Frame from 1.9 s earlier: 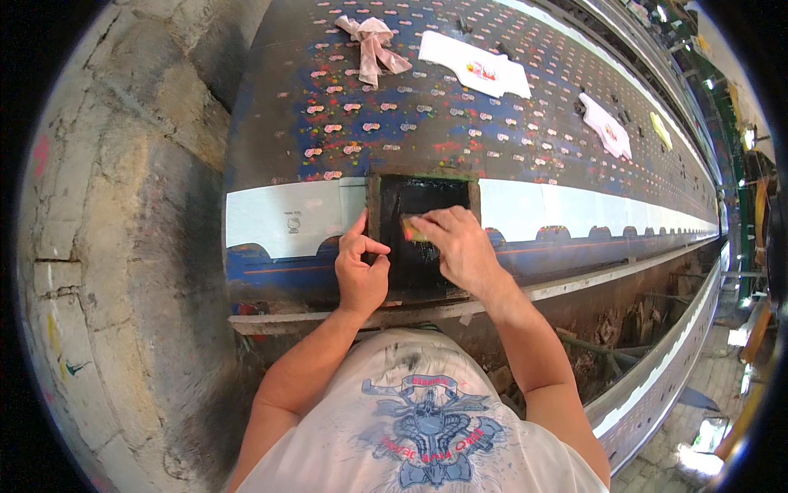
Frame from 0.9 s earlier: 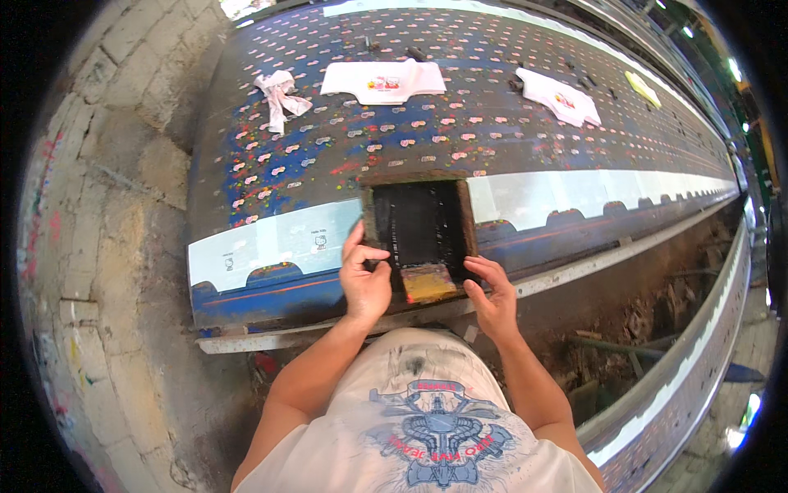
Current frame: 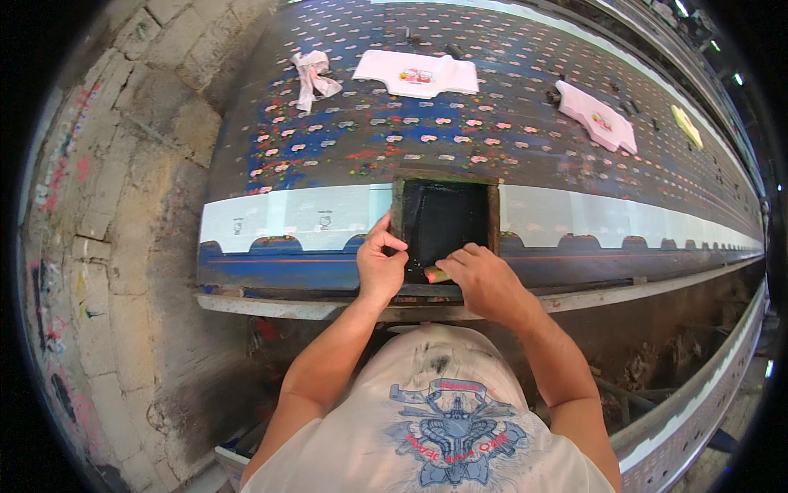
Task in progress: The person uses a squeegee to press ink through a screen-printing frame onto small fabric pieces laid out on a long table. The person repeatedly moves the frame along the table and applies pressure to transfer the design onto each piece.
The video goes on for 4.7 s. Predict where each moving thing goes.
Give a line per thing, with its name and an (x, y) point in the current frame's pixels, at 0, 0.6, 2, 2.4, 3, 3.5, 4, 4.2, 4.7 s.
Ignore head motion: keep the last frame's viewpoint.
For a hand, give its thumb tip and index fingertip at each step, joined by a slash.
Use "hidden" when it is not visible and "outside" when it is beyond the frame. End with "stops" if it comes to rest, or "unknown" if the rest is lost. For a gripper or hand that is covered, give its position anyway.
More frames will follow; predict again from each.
wooden screen-printing frame: (445, 240) (446, 240) (534, 240) (534, 236) (538, 238) (535, 239) (576, 237) (598, 239) (600, 239)
small yellow squeegee: (445, 272) (442, 229) (543, 278) (541, 276) (540, 216) (539, 276) (576, 274) (599, 273) (612, 271)
left hand: (403, 252)/(402, 248) (407, 254)/(407, 253) (497, 253)/(501, 247) (496, 251)/(499, 247) (500, 252)/(506, 250) (498, 252)/(503, 250) (542, 250)/(552, 248) (565, 251)/(574, 248) (573, 252)/(579, 248)
right hand: (462, 282)/(442, 266) (460, 241)/(436, 220) (553, 301)/(556, 282) (553, 289)/(542, 271) (556, 230)/(540, 211) (544, 293)/(539, 272) (604, 277)/(604, 262) (623, 275)/(624, 262) (615, 286)/(613, 269)

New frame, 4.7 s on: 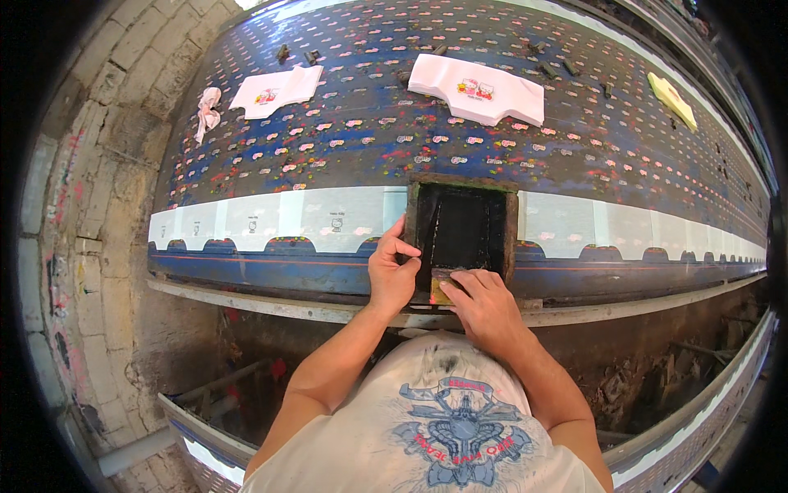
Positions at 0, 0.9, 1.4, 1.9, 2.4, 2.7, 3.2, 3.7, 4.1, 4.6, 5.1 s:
wooden screen-printing frame: (459, 243) (461, 252) (470, 240) (559, 250) (553, 246) (556, 246) (558, 251) (560, 249) (606, 248) (617, 250) (620, 250)
small yellow squeegee: (451, 287) (453, 258) (470, 291) (565, 290) (566, 289) (571, 230) (565, 266) (564, 289) (611, 288) (641, 287) (640, 275)
left hand: (416, 258)/(415, 254) (421, 264)/(421, 262) (426, 257)/(427, 257) (514, 258)/(519, 256) (514, 258)/(517, 255) (517, 258)/(522, 256) (522, 262)/(528, 256) (516, 262)/(529, 251) (571, 262)/(586, 253) (590, 260)/(597, 252) (592, 261)/(599, 257)
right hand: (459, 307)/(448, 286) (473, 269)/(450, 245) (499, 300)/(504, 279) (588, 298)/(590, 282) (564, 303)/(558, 283) (579, 236)/(565, 222) (571, 276)/(556, 258) (579, 298)/(585, 277) (622, 298)/(627, 280) (635, 305)/(643, 288) (640, 280)/(634, 267)

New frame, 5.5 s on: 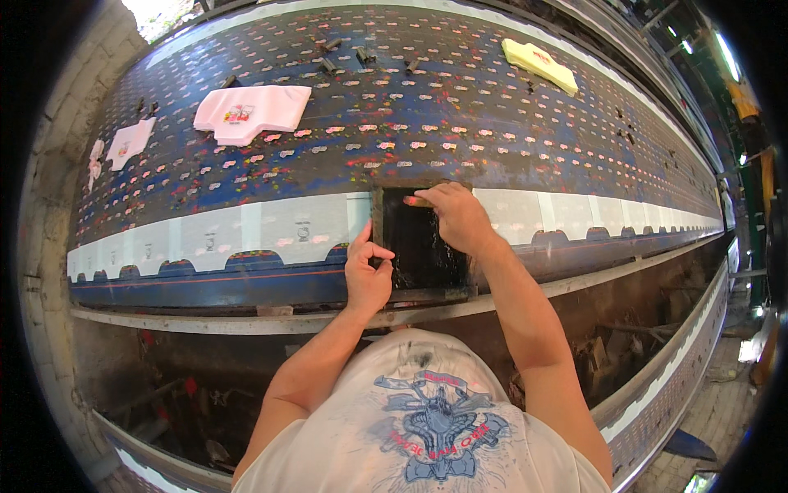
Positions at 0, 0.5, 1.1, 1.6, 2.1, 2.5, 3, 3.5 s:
wooden screen-printing frame: (424, 242) (424, 244) (473, 237) (504, 236) (508, 237) (511, 235) (511, 236) (523, 234)
small yellow squeegee: (421, 201) (422, 282) (481, 279) (521, 273) (523, 261) (515, 200) (519, 268) (527, 270)
left hand: (385, 261)/(388, 258) (386, 261)/(389, 257) (434, 253)/(440, 251) (472, 251)/(475, 245) (473, 253)/(479, 249) (479, 253)/(485, 252) (480, 253)/(485, 253) (491, 251)/(499, 251)
right hand: (439, 210)/(421, 196) (434, 294)/(417, 274) (509, 276)/(508, 260) (535, 285)/(538, 268) (532, 264)/(520, 253) (527, 210)/(514, 197) (528, 279)/(516, 261) (552, 274)/(555, 256)

